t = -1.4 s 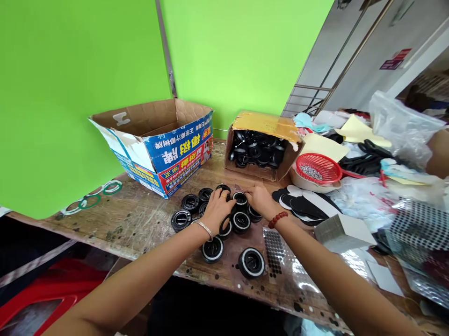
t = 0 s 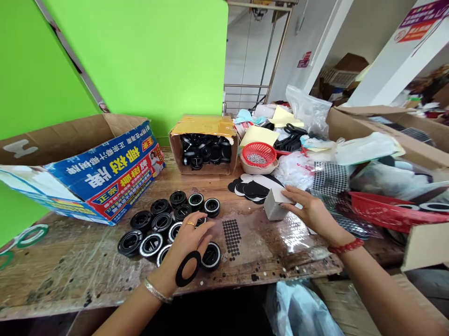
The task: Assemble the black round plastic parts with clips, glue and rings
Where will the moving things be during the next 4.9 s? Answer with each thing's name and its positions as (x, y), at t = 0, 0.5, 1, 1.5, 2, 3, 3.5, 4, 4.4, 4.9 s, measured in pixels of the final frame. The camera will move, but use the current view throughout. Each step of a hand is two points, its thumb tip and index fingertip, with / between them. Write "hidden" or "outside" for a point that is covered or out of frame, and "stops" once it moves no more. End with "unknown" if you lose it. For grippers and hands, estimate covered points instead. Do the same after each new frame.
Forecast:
thin white ring: hidden (282, 195) (275, 195) (187, 204) (182, 211) stops
thin white ring: hidden hidden hidden hidden hidden hidden hidden (283, 195) (278, 196) (213, 204)
white square backing card: (281, 195) (295, 234) (295, 234) (295, 234) (295, 234) hidden hidden hidden hidden hidden
left hand: (205, 233)/(214, 225) (190, 236)/(197, 228) (165, 238)/(172, 228) (169, 230)/(171, 220) (175, 225)/(176, 216) (173, 232)/(174, 216) (190, 270)/(194, 253) (191, 283)/(199, 270) (186, 284)/(196, 272) (156, 249)/(160, 237)
right hand: (284, 202)/(280, 193) (295, 207)/(300, 208) (273, 196)/(287, 202) (188, 203)/(192, 206) (190, 208)/(188, 210) (235, 203)/(229, 195) (277, 199)/(274, 201) (292, 208)/(292, 206) (278, 200)/(282, 203) (215, 198)/(218, 198)

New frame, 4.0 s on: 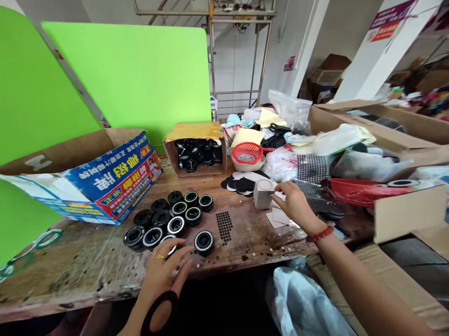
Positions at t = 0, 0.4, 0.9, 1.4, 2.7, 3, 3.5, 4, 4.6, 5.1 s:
thin white ring: (265, 185) (261, 186) (203, 196) (173, 195) stops
thin white ring: hidden hidden hidden hidden hidden (263, 184) (262, 186) (199, 197) (160, 218) (161, 218)
white square backing card: hidden hidden hidden hidden (261, 183) (287, 196) (286, 216) hidden hidden hidden
left hand: (186, 258)/(192, 248) (182, 259)/(190, 249) (157, 238)/(160, 228) (167, 208)/(167, 199) (180, 233)/(183, 219) (188, 232)/(192, 222) (174, 237)/(179, 228) (146, 241)/(148, 232) (152, 235)/(153, 223) (153, 233)/(155, 224)
right hand: (273, 194)/(273, 193) (262, 190)/(265, 192) (204, 190)/(208, 191) (176, 190)/(175, 194) (260, 188)/(258, 183) (283, 191)/(284, 196) (254, 188)/(262, 191) (199, 192)/(203, 193) (162, 210)/(161, 216) (168, 214)/(164, 216)

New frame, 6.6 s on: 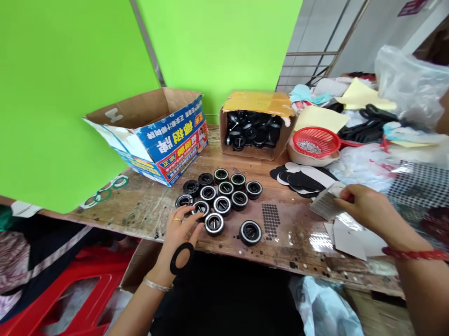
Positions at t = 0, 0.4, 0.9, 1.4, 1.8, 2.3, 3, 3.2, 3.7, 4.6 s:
thin white ring: (338, 189) (242, 189) (192, 184) stops
thin white ring: hidden hidden hidden hidden hidden hidden (338, 191) (333, 190) (217, 174) (205, 179)
white square backing card: hidden hidden hidden hidden hidden (338, 190) (349, 236) (349, 236) hidden hidden
left hand: (198, 222)/(201, 215) (179, 218)/(180, 208) (175, 204)/(175, 195) (183, 196)/(184, 190) (186, 196)/(184, 189) (199, 207)/(200, 197) (219, 207)/(222, 200) (205, 205)/(208, 199) (196, 191)/(196, 184) (203, 188)/(200, 183)
right hand: (335, 196)/(347, 203) (249, 189)/(249, 190) (196, 177)/(195, 181) (198, 183)/(194, 188) (205, 186)/(198, 183) (338, 195)/(335, 189) (331, 195)/(337, 199) (331, 190)/(343, 200) (219, 172)/(219, 175) (211, 176)/(210, 180)

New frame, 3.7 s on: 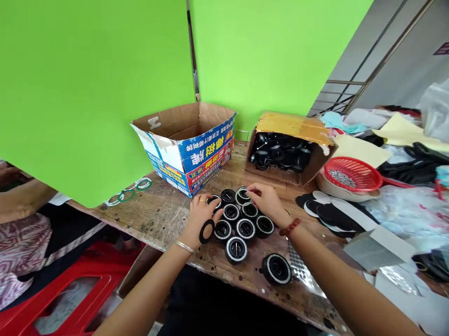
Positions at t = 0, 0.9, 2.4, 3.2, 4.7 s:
thin white ring: (243, 194) (229, 196) stops
thin white ring: hidden hidden (384, 241) (205, 216) (209, 219)
left hand: (220, 209)/(221, 201) (227, 206)/(223, 200) (206, 235)/(208, 224) (196, 241)/(197, 221) (199, 224)/(202, 212)
right hand: (247, 193)/(246, 195) (236, 195)/(234, 198) (383, 243)/(398, 255) (211, 209)/(208, 213) (235, 223)/(229, 220)

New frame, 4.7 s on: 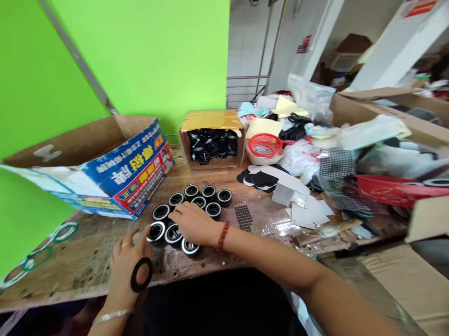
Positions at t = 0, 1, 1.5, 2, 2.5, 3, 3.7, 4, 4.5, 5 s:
stack of white square cards: (288, 192) (293, 191) (306, 191) (306, 191) (306, 192) (269, 183) (260, 185) stops
bunch of white backing cards: (309, 213) (309, 213) (309, 213) (309, 213) (309, 213) (309, 213) (309, 213) (309, 213) (309, 213) (309, 222)
left hand: (145, 240)/(148, 226) (192, 256)/(181, 241) (206, 267)/(203, 260) (227, 253)/(232, 237) (228, 254)/(236, 242) stops
right hand: (180, 221)/(175, 221) (290, 200)/(302, 177) (300, 202)/(320, 181) unknown

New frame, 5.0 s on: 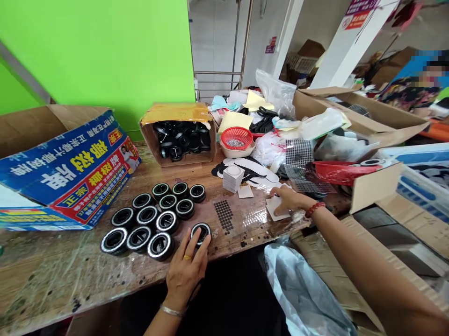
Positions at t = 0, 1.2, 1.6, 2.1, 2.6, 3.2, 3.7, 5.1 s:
bunch of white backing cards: (277, 207) (276, 192) (269, 190) (269, 189) (266, 196) (251, 196) (258, 195) hidden
left hand: (202, 248)/(209, 236) (201, 246)/(210, 234) (203, 247)/(210, 234) (202, 246)/(210, 233) (202, 247)/(210, 234) (203, 247)/(209, 235) (202, 248)/(209, 234) (195, 257)/(193, 238)
right hand: (276, 215)/(269, 197) (282, 203)/(278, 193) (279, 196)/(273, 189) (282, 189)/(280, 189) (269, 195)/(273, 194) (247, 194)/(247, 188) (252, 195)/(255, 190) (230, 217)/(230, 221)

